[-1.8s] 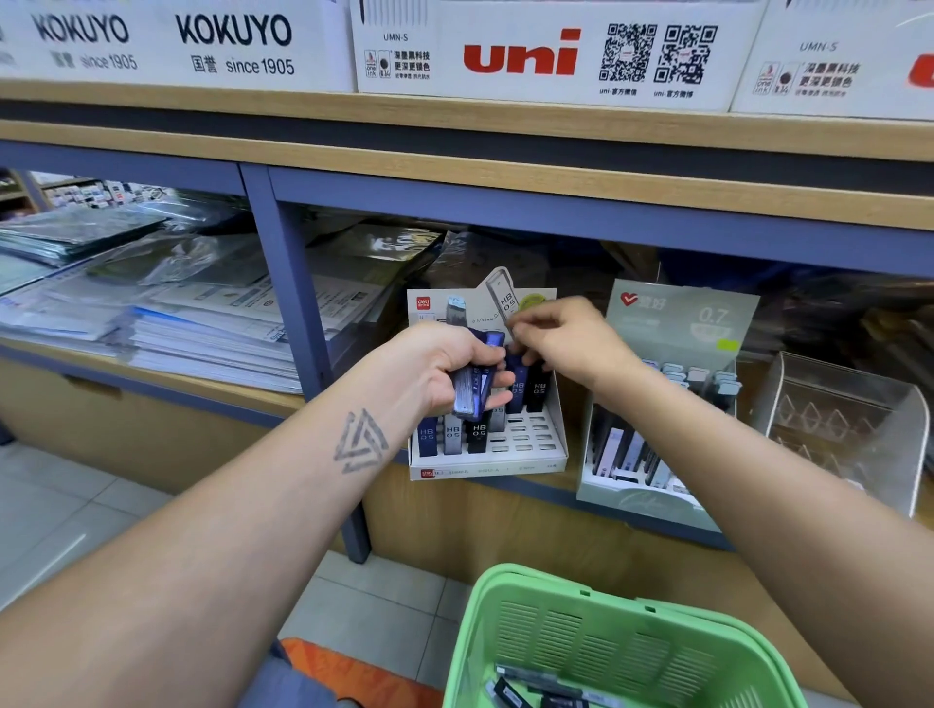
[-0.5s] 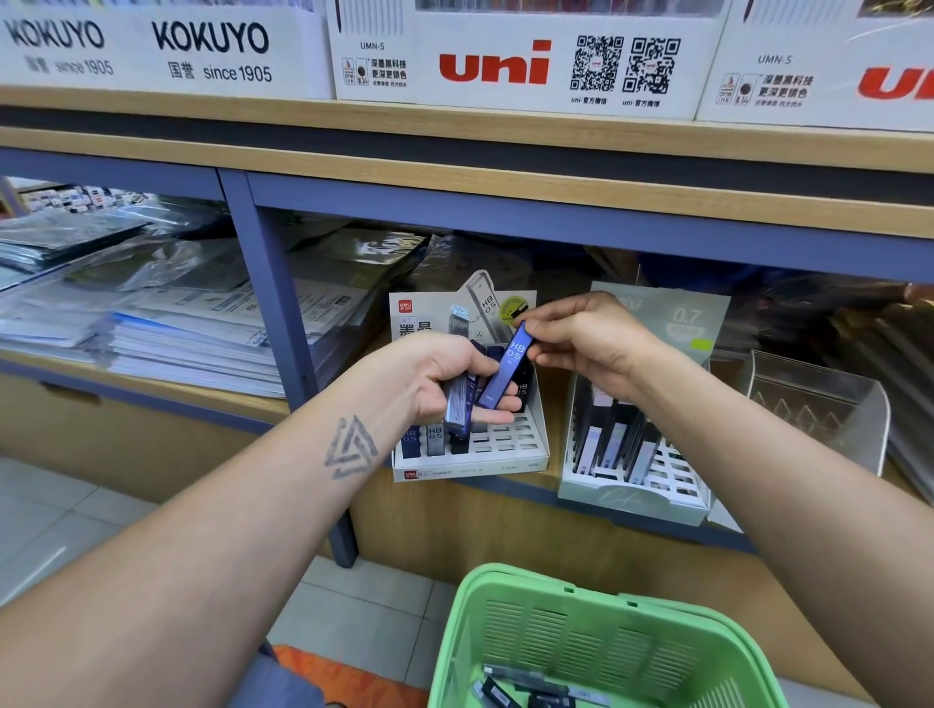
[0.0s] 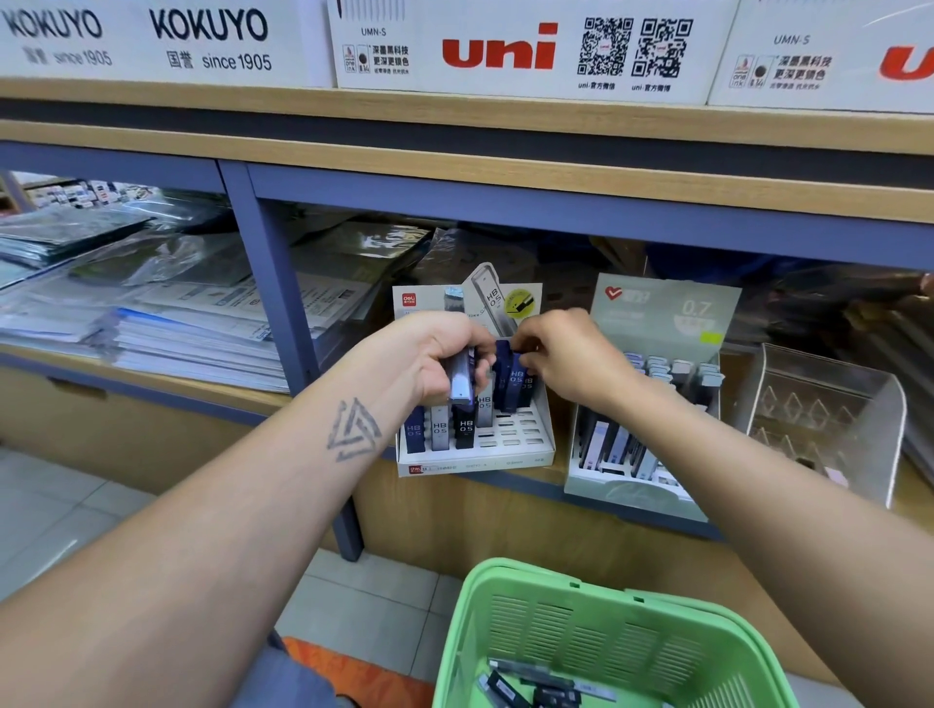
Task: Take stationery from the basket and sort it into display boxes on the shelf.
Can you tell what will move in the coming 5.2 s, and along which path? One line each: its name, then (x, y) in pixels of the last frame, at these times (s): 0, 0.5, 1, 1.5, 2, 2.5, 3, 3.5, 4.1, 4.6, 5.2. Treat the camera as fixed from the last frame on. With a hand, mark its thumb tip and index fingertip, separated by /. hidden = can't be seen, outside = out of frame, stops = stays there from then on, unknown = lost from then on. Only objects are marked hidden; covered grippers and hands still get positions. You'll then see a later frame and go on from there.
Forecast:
blue HB lead case: (505, 374) (504, 389) (503, 395) (503, 395) (503, 395) (503, 395) hidden hidden hidden hidden hidden
blue HB lead case: (473, 375) (470, 382) (477, 370) (505, 359) (514, 337) (515, 360) (510, 392) stops
slim lead case with pale blue cap: (460, 362) (450, 362) (452, 361) (459, 361) (453, 369) (457, 366) (466, 366) (469, 361) (618, 392) (717, 427) (695, 409)
left hand: (488, 359)/(490, 356) (469, 362)/(489, 366) (486, 366)/(491, 360) (495, 367)/(508, 362) (489, 356)/(492, 354) (496, 350)/(492, 347) (471, 332)/(492, 346) (477, 330)/(501, 347) (669, 384)/(647, 370) (675, 351)/(679, 344) (678, 369)/(676, 376)
right hand: (521, 357)/(512, 348) (519, 369)/(506, 363) (521, 339)/(500, 330) (540, 336)/(516, 326) (516, 372)/(511, 296) (530, 336)/(526, 327) (519, 379)/(509, 368) (524, 361)/(513, 367) (667, 347)/(662, 332) (750, 381)/(758, 372) (736, 375)/(738, 364)

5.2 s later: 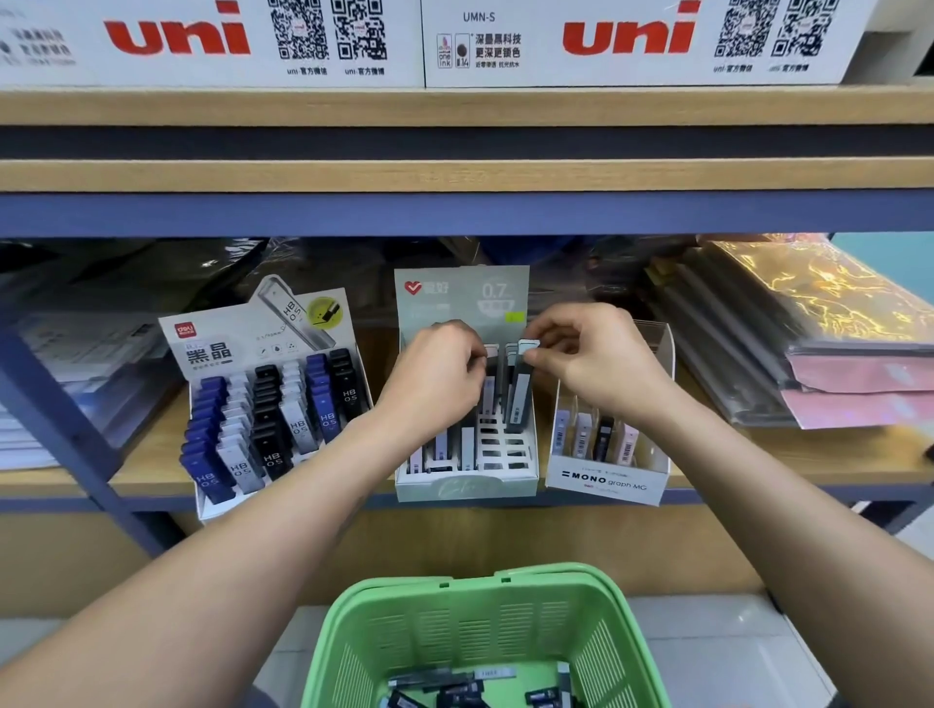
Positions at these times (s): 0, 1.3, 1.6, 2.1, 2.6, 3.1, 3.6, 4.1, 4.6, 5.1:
left hand: (479, 354)/(482, 361) (478, 349)/(481, 360) (495, 359)/(499, 361) (434, 664)/(456, 649) outside outside outside outside outside outside
right hand: (525, 352)/(524, 341) (537, 367)/(513, 344) (534, 396)/(510, 383) (532, 663)/(514, 657) outside/(531, 692) outside/(526, 682) outside outside outside outside

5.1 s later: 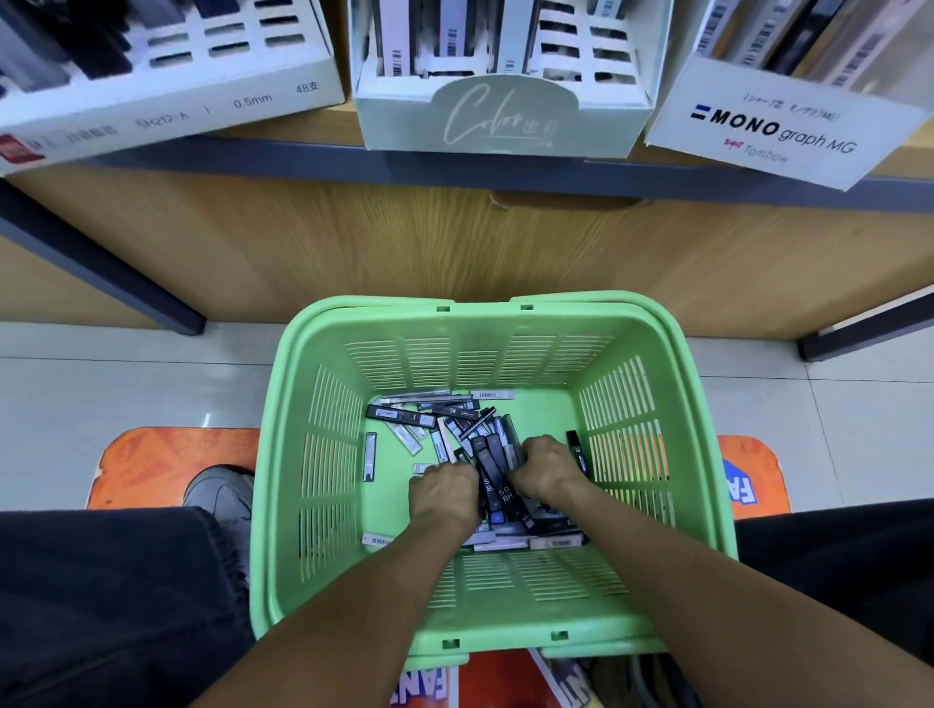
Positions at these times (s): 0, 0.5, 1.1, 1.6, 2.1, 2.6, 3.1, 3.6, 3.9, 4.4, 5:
slim lead case with pale blue cap: hidden hidden hidden (496, 419) (520, 326) outside outside outside outside outside outside
black HB lead case: hidden hidden (489, 494) (454, 450) (391, 388) (361, 85) outside outside outside outside outside
left hand: (460, 509)/(462, 489) (450, 483)/(454, 480) (508, 446)/(481, 456) (517, 417)/(475, 413) (427, 395)/(411, 360) (510, 46)/outside outside outside outside outside outside
right hand: (519, 471)/(525, 469) (530, 469)/(528, 465) (506, 489)/(491, 470) (513, 438)/(487, 423) (562, 328)/(541, 317) outside outside outside outside outside outside

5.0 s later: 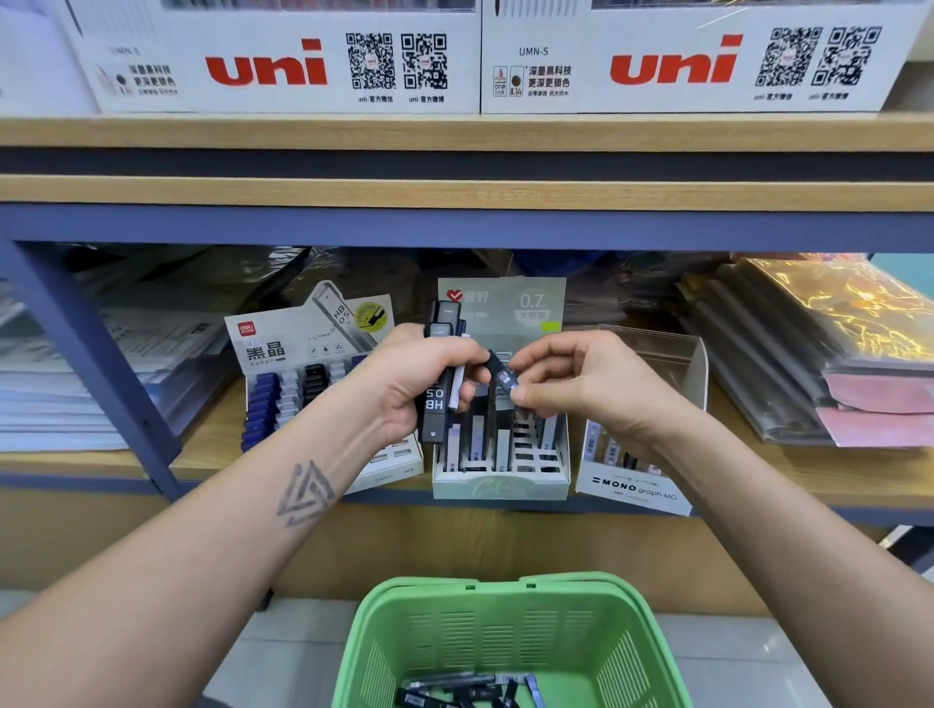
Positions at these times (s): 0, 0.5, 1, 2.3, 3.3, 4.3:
small black MONO lead case: (502, 377) (546, 360) (663, 407) (685, 457) (681, 463) (681, 463)
small white MONO lead case: (457, 387) (456, 400) (559, 432) (587, 453) (595, 464) (628, 430)
blue HB lead case: hidden hidden hidden hidden (594, 411) (584, 392)
black HB lead case: (436, 387) (435, 398) (536, 431) (567, 450) (563, 458) (561, 447)
left hand: (486, 362)/(485, 361) (491, 376)/(486, 375) (597, 413)/(589, 404) (619, 436)/(615, 429) (618, 456)/(613, 444) (608, 432)/(599, 412)
right hand: (513, 402)/(508, 364) (548, 356)/(539, 331) (660, 390)/(669, 381) (689, 443)/(684, 429) (603, 429)/(607, 422) (653, 454)/(630, 419)

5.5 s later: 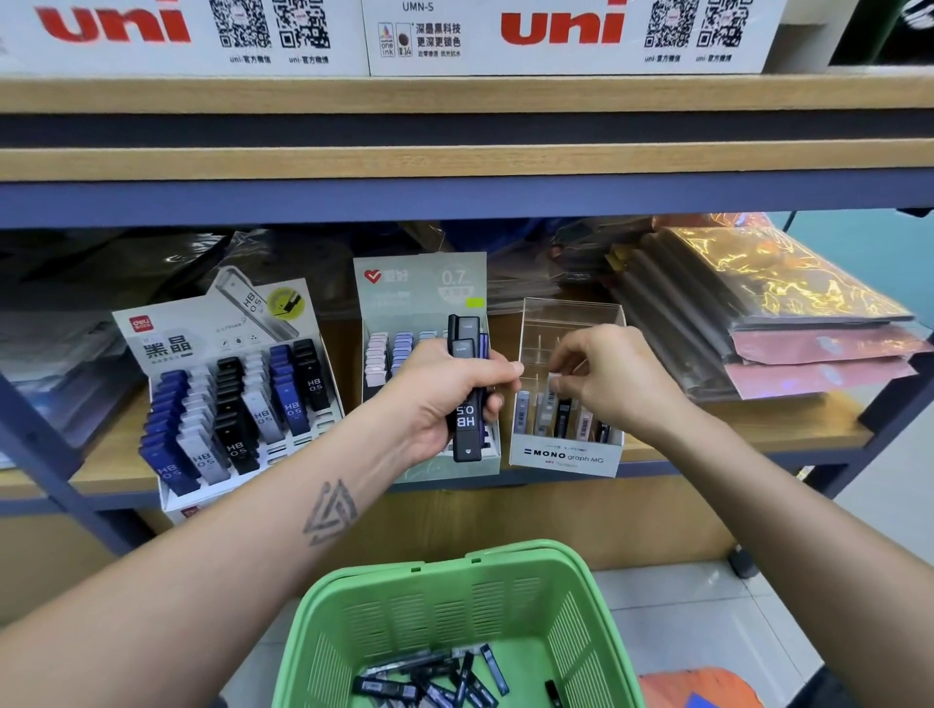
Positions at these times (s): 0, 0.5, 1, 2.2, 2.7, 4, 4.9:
blue HB lead case: (483, 353) (492, 363) (484, 411) (308, 381) (242, 428) (214, 433) (214, 433)
black HB lead case: (467, 404) (474, 413) (460, 423) (214, 398) (144, 413) (181, 413) (236, 393)
left hand: (518, 377)/(508, 372) (525, 388)/(517, 384) (503, 416)/(522, 394) (298, 363)/(294, 368) (246, 370)/(231, 369) (226, 365)/(238, 366) (190, 368)/(205, 362)
right hand: (550, 380)/(548, 370) (557, 411)/(543, 401) (498, 381)/(490, 385) (319, 403)/(311, 369) (270, 410)/(239, 358) (237, 372)/(239, 368) (270, 346)/(249, 335)

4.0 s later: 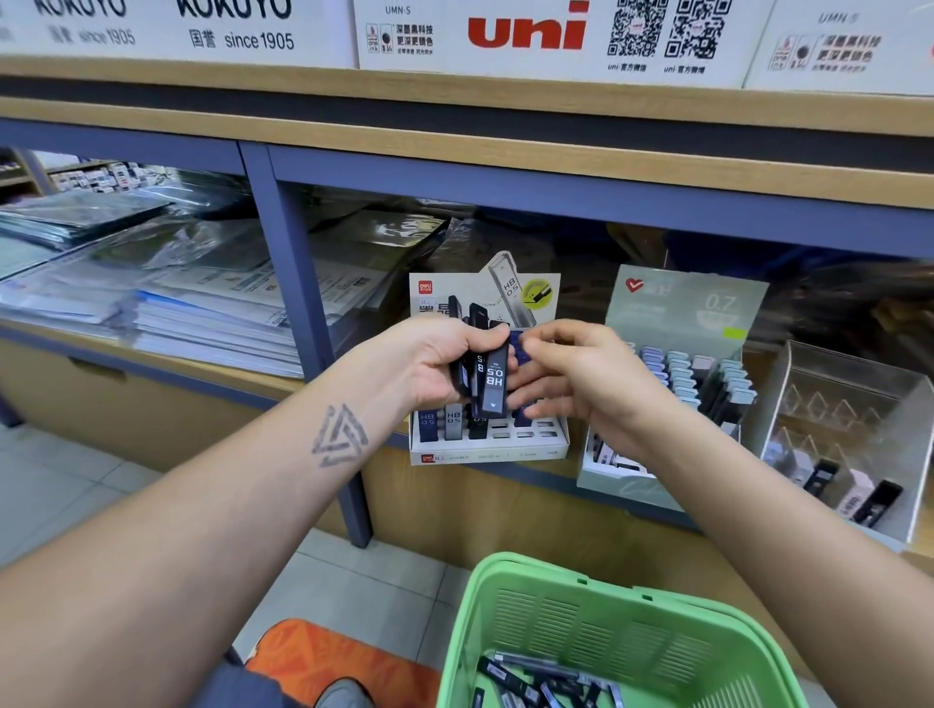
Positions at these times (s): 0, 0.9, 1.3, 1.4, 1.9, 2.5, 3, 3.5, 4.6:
black HB lead case: (493, 377) (547, 372) (550, 369) (549, 374) (547, 378) (548, 391) stops
black HB lead case: (477, 358) (471, 351) (483, 345) (482, 346) (484, 346) (513, 359) (562, 349) (590, 370) (543, 350)
blue HB lead case: hidden (476, 379) (483, 382) (482, 383) (485, 382) (501, 389) (481, 358) (496, 351) (510, 337)
black lead case: (458, 350) (453, 354) (462, 348) (461, 349) (464, 350) (480, 358) (481, 353) (481, 348) (475, 327)
left hand: (509, 341)/(517, 345) (474, 337)/(485, 334) (485, 341)/(493, 343) (484, 341)/(494, 343) (488, 341)/(495, 343) (517, 349)/(533, 346) (525, 319)/(523, 328) (509, 334)/(520, 335) (514, 322)/(533, 319)
right hand: (524, 351)/(517, 347) (553, 334)/(539, 320) (562, 350)/(550, 343) (562, 355)/(549, 348) (563, 352)/(550, 343) (517, 331)/(519, 327) (525, 334)/(533, 327) (593, 330)/(580, 317) (557, 348)/(540, 338)

